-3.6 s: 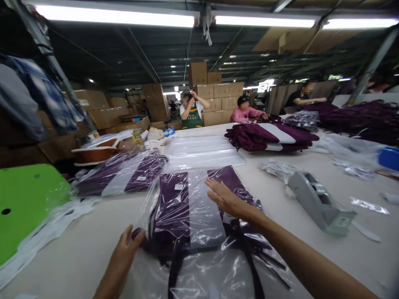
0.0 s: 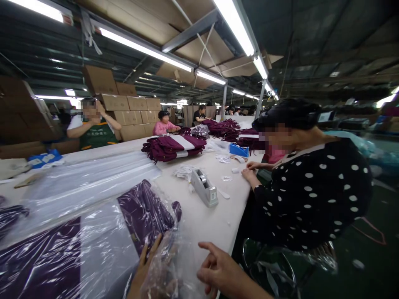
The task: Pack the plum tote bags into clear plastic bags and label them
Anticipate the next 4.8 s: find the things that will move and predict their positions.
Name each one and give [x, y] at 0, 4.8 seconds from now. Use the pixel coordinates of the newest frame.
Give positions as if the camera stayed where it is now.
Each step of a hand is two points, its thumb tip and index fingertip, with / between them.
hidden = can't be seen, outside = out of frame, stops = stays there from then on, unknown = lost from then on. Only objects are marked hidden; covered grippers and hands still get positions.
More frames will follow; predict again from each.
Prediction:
left hand: [172, 270]/[175, 244] outside
right hand: [198, 279]/[197, 247] [148, 215]/[150, 217]

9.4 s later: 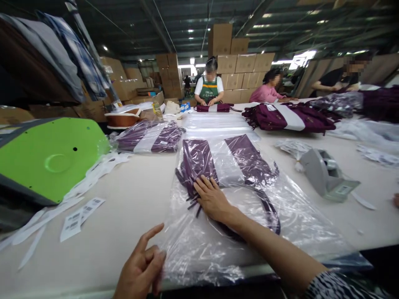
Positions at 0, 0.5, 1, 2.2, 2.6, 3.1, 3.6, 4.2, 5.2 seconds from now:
plum tote bundle in clear plastic bag: [228, 176] [224, 174] [224, 177] [223, 177] [219, 176] [218, 175] [223, 178] [224, 177] [221, 175]
strip of clear tape: hidden hidden hidden hidden hidden hidden [364, 201] [224, 180] hidden
left hand: [167, 246]/[163, 228] [218, 169]/[218, 171] [200, 182]/[197, 184] [220, 187]/[224, 179] [219, 186]/[223, 179] [219, 186]/[222, 179] [218, 186]/[222, 179] [219, 187]/[223, 179] [214, 178]/[211, 168]
right hand: [198, 199]/[192, 185] [219, 179]/[221, 167] [220, 177]/[221, 175] [275, 167]/[277, 163] [359, 177]/[353, 183] [366, 169]/[366, 175] [360, 203]/[368, 210] [226, 180]/[232, 182] [264, 156]/[273, 151]

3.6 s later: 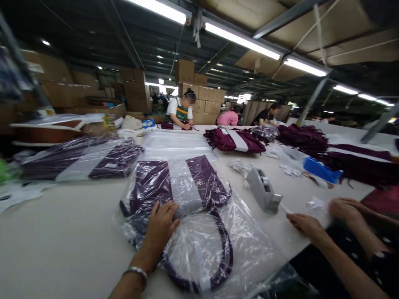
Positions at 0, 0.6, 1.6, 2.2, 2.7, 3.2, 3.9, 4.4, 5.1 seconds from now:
plum tote bundle in clear plastic bag: [184, 201] [180, 198] [181, 198] [169, 200] [162, 208] [160, 211] [160, 204] [162, 199] [163, 199]
strip of clear tape: [285, 210] [180, 207] hidden hidden hidden hidden hidden hidden hidden
left hand: [173, 216]/[179, 206] [174, 216]/[179, 206] [168, 207]/[166, 196] [121, 202]/[118, 188] [176, 265]/[184, 255] [155, 292]/[155, 298] [155, 209]/[152, 201] [153, 206]/[154, 208] [157, 205]/[153, 207]
right hand: [283, 212]/[288, 217] [182, 206]/[189, 207] [217, 177]/[225, 171] [203, 201]/[207, 202] [214, 297]/outside outside/[221, 260] [161, 214]/[166, 216] [180, 207]/[182, 211] [241, 207]/[242, 200]

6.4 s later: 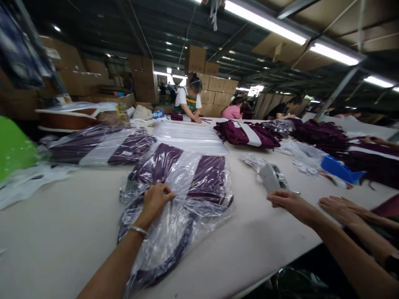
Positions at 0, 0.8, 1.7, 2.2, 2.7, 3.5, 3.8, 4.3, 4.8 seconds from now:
strip of clear tape: hidden hidden hidden hidden hidden [293, 200] [272, 197] [163, 195] [167, 198]
left hand: [172, 194]/[169, 196] [172, 195]/[170, 196] [170, 193]/[168, 196] [171, 193]/[168, 196] [171, 193]/[168, 196] [171, 193]/[168, 195] [168, 194]/[170, 195] [155, 194]/[151, 203] [156, 221]/[156, 223]

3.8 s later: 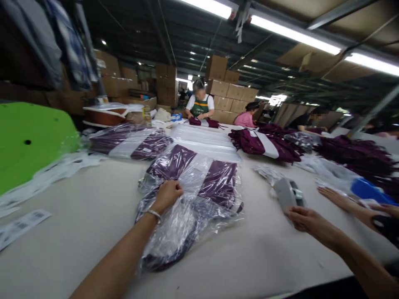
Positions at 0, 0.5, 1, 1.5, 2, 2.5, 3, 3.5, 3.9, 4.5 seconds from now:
plum tote bundle in clear plastic bag: [189, 189] [183, 190] [184, 189] [186, 189] [186, 188] [184, 190] [184, 189] [184, 195] [183, 199] [183, 204]
strip of clear tape: [285, 213] [176, 191] [177, 195] hidden hidden hidden hidden hidden hidden hidden
left hand: [180, 192]/[181, 193] [169, 189]/[164, 196] [167, 214]/[166, 216] [164, 208]/[166, 210] [150, 190]/[151, 191] [143, 188]/[136, 183] [151, 191]/[143, 189] [194, 184]/[194, 177] [230, 231]/[236, 216] [228, 243]/[235, 235]
right hand: [282, 214]/[289, 222] [182, 196]/[183, 195] [183, 196]/[181, 184] [157, 186]/[159, 171] [164, 176]/[168, 166] [226, 164]/[232, 161] [230, 179]/[230, 182] [243, 257]/[238, 253] [238, 233]/[237, 230] [233, 241]/[234, 234]

